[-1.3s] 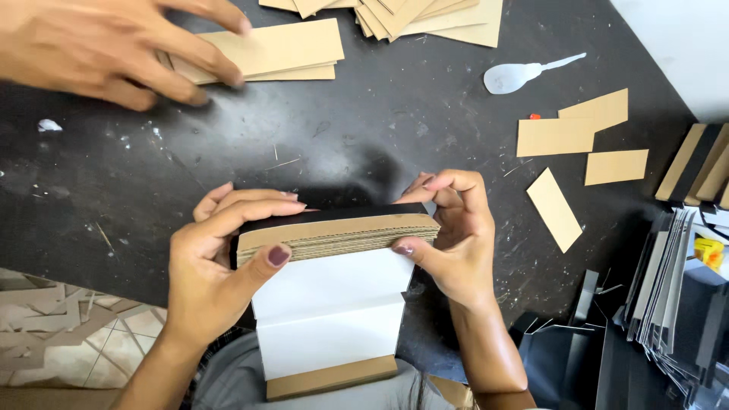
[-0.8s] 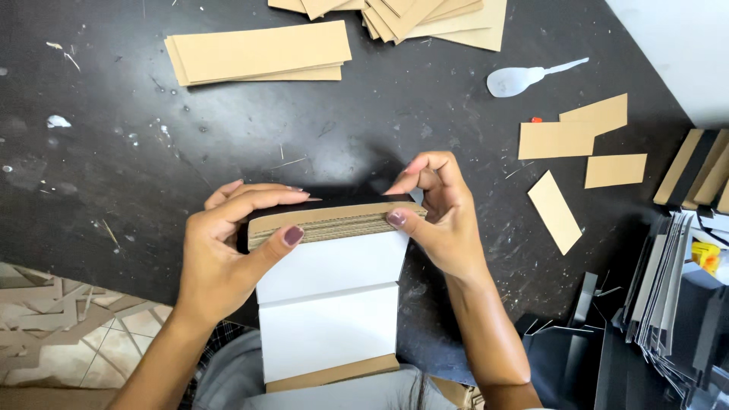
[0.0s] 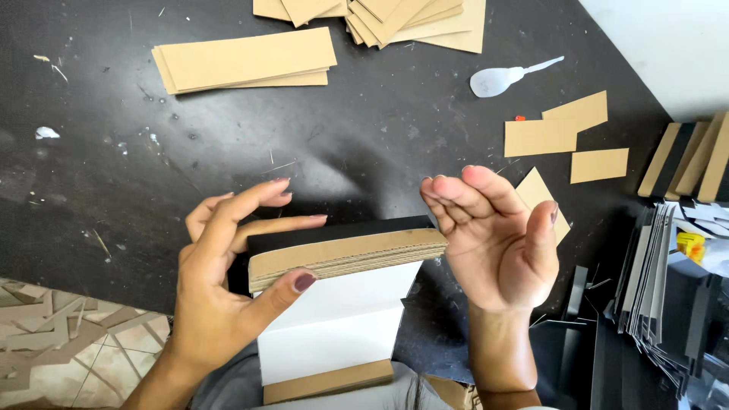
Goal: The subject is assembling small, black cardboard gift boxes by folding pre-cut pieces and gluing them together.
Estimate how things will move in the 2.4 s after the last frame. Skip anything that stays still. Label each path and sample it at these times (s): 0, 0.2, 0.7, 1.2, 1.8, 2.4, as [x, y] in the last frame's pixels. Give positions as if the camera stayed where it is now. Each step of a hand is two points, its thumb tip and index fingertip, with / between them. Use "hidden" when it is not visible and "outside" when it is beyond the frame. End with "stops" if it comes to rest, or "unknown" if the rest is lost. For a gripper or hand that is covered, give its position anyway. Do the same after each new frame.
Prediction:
black and white box blank with brown cardboard strips: [334, 302] [333, 305] [315, 279] [280, 242] [336, 245] [349, 245]
left hand: [314, 276]/[283, 192] [322, 283]/[286, 198] [265, 197]/[273, 174] [119, 165]/[164, 136] [272, 406]/[224, 304] [259, 345]/[233, 278]
right hand: [553, 208]/[470, 174] [471, 237]/[468, 208] [363, 207]/[358, 153] [370, 260]/[371, 195] [346, 195]/[307, 166] [514, 144]/[480, 119]

